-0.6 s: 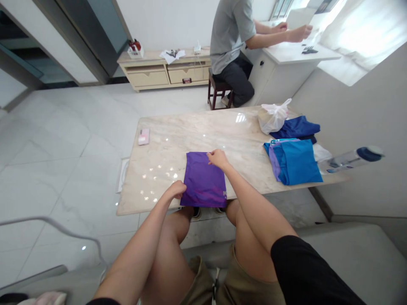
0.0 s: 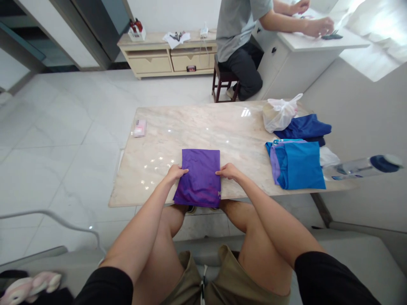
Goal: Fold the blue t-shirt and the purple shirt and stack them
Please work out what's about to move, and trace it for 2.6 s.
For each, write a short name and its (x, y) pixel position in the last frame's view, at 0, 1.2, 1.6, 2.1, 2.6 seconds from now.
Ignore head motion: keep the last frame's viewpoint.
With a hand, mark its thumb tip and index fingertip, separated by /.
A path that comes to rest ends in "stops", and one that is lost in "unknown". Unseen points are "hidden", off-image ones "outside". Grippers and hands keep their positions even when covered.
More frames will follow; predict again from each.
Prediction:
purple shirt: (199, 178) (201, 174) (208, 175) (380, 217) (349, 151)
left hand: (193, 170)/(187, 172) (176, 158)/(177, 157) (178, 204)/(181, 200) (195, 232)/(192, 223) (197, 228)/(195, 223)
right hand: (212, 173)/(219, 174) (218, 165)/(224, 161) (218, 169)/(220, 170) (406, 202)/outside (383, 163)/(385, 168)

